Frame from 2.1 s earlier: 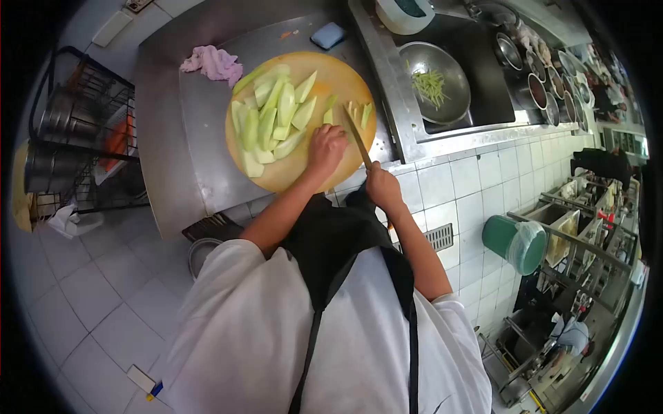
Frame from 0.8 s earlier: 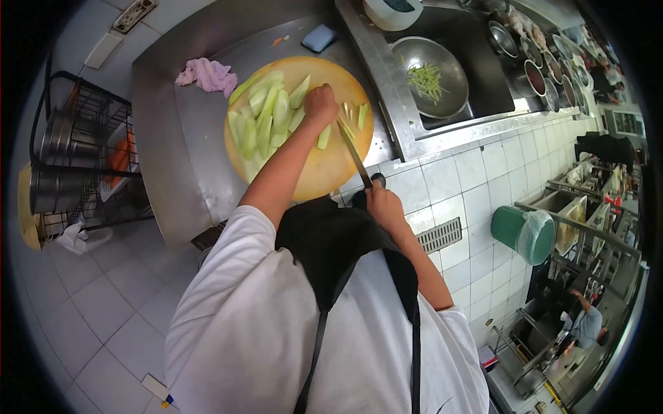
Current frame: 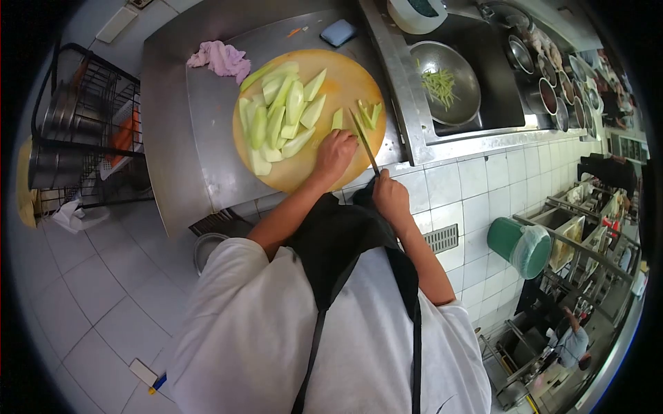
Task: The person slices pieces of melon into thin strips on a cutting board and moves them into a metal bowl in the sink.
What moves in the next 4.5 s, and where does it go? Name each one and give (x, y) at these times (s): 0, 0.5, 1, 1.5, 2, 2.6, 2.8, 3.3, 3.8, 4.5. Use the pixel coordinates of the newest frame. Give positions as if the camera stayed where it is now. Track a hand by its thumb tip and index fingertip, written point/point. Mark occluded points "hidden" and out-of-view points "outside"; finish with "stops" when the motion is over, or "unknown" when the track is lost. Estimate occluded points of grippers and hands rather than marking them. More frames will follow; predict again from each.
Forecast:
kitchen knife with orange handle: (368, 150) (367, 150) (365, 153) (370, 138) (359, 152) (355, 145) (355, 150) stops
small melon slab: (338, 119) (338, 119) (338, 119) (336, 119) (345, 128) (336, 131) (334, 129) (335, 127) (336, 134) (333, 141)
left hand: (354, 144)/(354, 141) (355, 141)/(355, 139) (353, 141)/(354, 137) (342, 139)/(341, 127) (346, 147)/(344, 135) (342, 146)/(342, 137) (342, 145)/(342, 138) (341, 145)/(342, 136) (340, 145)/(338, 136) (339, 145)/(338, 141)
right hand: (379, 181)/(384, 182) (380, 181)/(383, 180) (378, 185)/(380, 184) (379, 168)/(384, 170) (368, 184)/(374, 185) (366, 176)/(372, 175) (366, 181)/(372, 181) (365, 177)/(369, 176) (364, 180)/(370, 181) (364, 183)/(368, 182)

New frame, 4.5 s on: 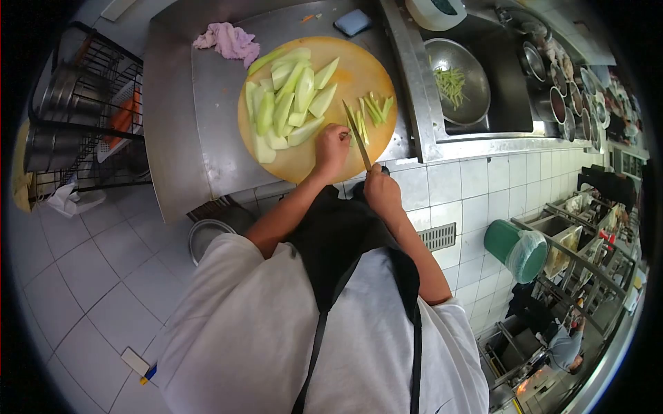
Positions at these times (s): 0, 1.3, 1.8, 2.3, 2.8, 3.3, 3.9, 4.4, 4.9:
kitchen knife with orange handle: (360, 145) (362, 143) (356, 149) (367, 142) (397, 141) (411, 148) (407, 144) (392, 154) (392, 144)
bunch of thin melon strips: (374, 111) (374, 111) (374, 111) (374, 111) (375, 112) (384, 109) (375, 109) (371, 104) (370, 85)
left hand: (348, 136)/(347, 132) (347, 136)/(346, 135) (348, 139)/(346, 138) (347, 138)/(345, 137) (354, 123)/(352, 116) (367, 128)/(386, 113) (383, 112)/(356, 95) (389, 111)/(364, 91) (387, 90)/(373, 73)
right hand: (371, 177)/(375, 176) (367, 171)/(371, 170) (364, 181)/(368, 180) (379, 170)/(382, 168) (396, 167)/(412, 158) (432, 179)/(439, 170) (412, 166)/(409, 166) (399, 171)/(396, 173) (398, 158)/(399, 158)

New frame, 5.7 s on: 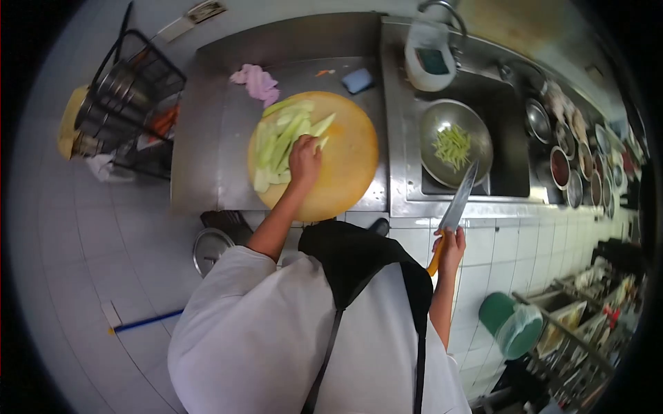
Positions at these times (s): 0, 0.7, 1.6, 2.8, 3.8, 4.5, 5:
kitchen knife with orange handle: (456, 207) (381, 185) (371, 199) (362, 200) (352, 192) stops
pointed melon wedge: (322, 125) (332, 114) (352, 172) stops
left hand: (320, 147)/(317, 140) (334, 118)/(335, 115) (340, 172)/(351, 165) (355, 164)/(354, 155) (350, 163)/(352, 155) (350, 165)/(352, 155) (356, 164)/(354, 151)
right hand: (448, 227)/(446, 226) (389, 217)/(394, 213) (366, 223)/(371, 224) (359, 233)/(365, 231) (346, 228)/(352, 228) (353, 225)/(358, 225) (353, 226)/(358, 227)

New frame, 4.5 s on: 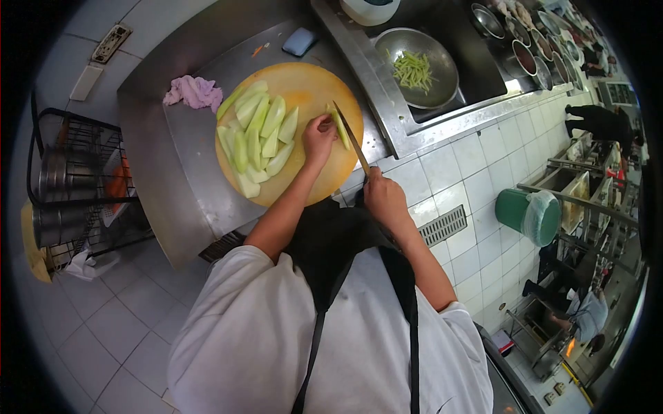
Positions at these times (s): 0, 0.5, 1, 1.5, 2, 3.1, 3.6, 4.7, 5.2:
kitchen knife with orange handle: (356, 147) (358, 151) (358, 150) (354, 149) (351, 146) (342, 131) (349, 151) stops
flat melon slice: hidden hidden hidden hidden hidden hidden hidden (344, 136) (318, 126)
left hand: (334, 125)/(330, 115) (339, 122)/(330, 110) (336, 123)/(329, 111) (336, 123)/(329, 114) (333, 124)/(330, 119) (336, 126)/(330, 122) (336, 124)/(330, 120) (326, 131)/(335, 123) (314, 130)/(308, 130)
right hand: (371, 183)/(376, 180) (372, 183)/(377, 182) (371, 183)/(375, 181) (366, 185)/(371, 183) (363, 182)/(368, 180) (353, 164)/(357, 162) (359, 186)/(364, 184) (358, 178)/(362, 176) (356, 175)/(361, 175)

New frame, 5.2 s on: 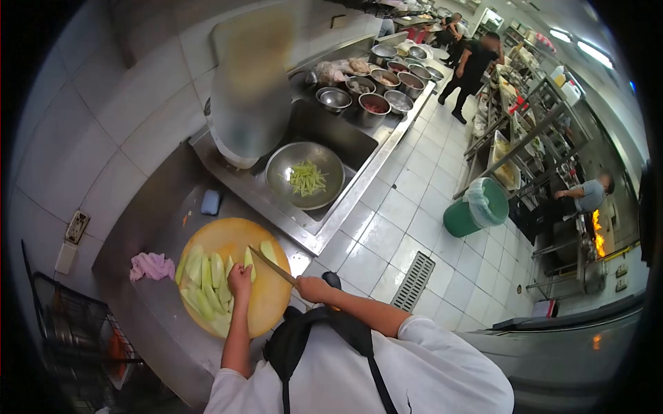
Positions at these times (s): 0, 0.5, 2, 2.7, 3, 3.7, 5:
kitchen knife with orange handle: (278, 270) (276, 270) (300, 267) (300, 276) (298, 277) (284, 270) (279, 266)
flat melon slice: (249, 263) (265, 267) (273, 268) stops
left hand: (249, 267)/(245, 268) (266, 264)/(265, 267) (267, 245)/(263, 235) (274, 254)/(259, 242) (273, 256)/(260, 243) (264, 261)/(257, 251) (264, 262)/(256, 254)
right hand: (296, 285)/(301, 283) (293, 286)/(296, 283) (315, 287)/(319, 285) (320, 296)/(324, 294) (318, 297)/(321, 294) (307, 289)/(308, 286) (305, 283)/(306, 280)

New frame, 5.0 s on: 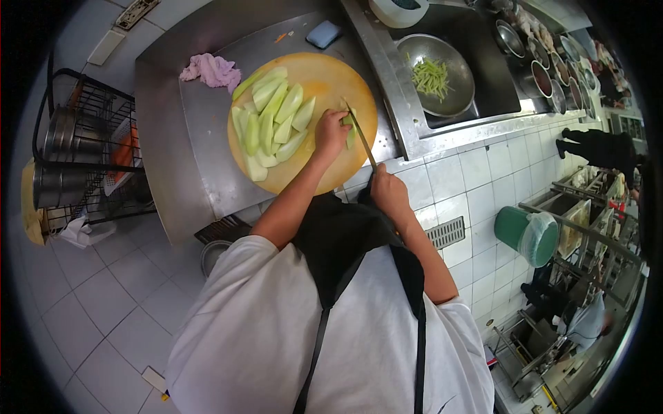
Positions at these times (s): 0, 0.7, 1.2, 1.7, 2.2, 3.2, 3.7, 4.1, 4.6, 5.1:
kitchen knife with orange handle: (365, 143) (364, 142) (361, 135) (365, 141) (364, 140) (361, 138) (357, 130) (358, 137) (354, 133) (357, 138)
left hand: (349, 127)/(346, 114) (348, 126)/(344, 115) (346, 123)/(341, 112) (348, 129)/(343, 115) (348, 129)/(344, 114) (347, 129)/(342, 117) (347, 128)/(342, 120) (346, 128)/(342, 123) stops
right hand: (379, 178)/(382, 176) (378, 176)/(381, 174) (374, 165)/(377, 163) (376, 173)/(383, 171) (376, 166)/(380, 165) (373, 165)/(378, 165) (368, 153)/(372, 151) (369, 162)/(374, 162) (362, 156)/(367, 154) (367, 164)/(373, 163)

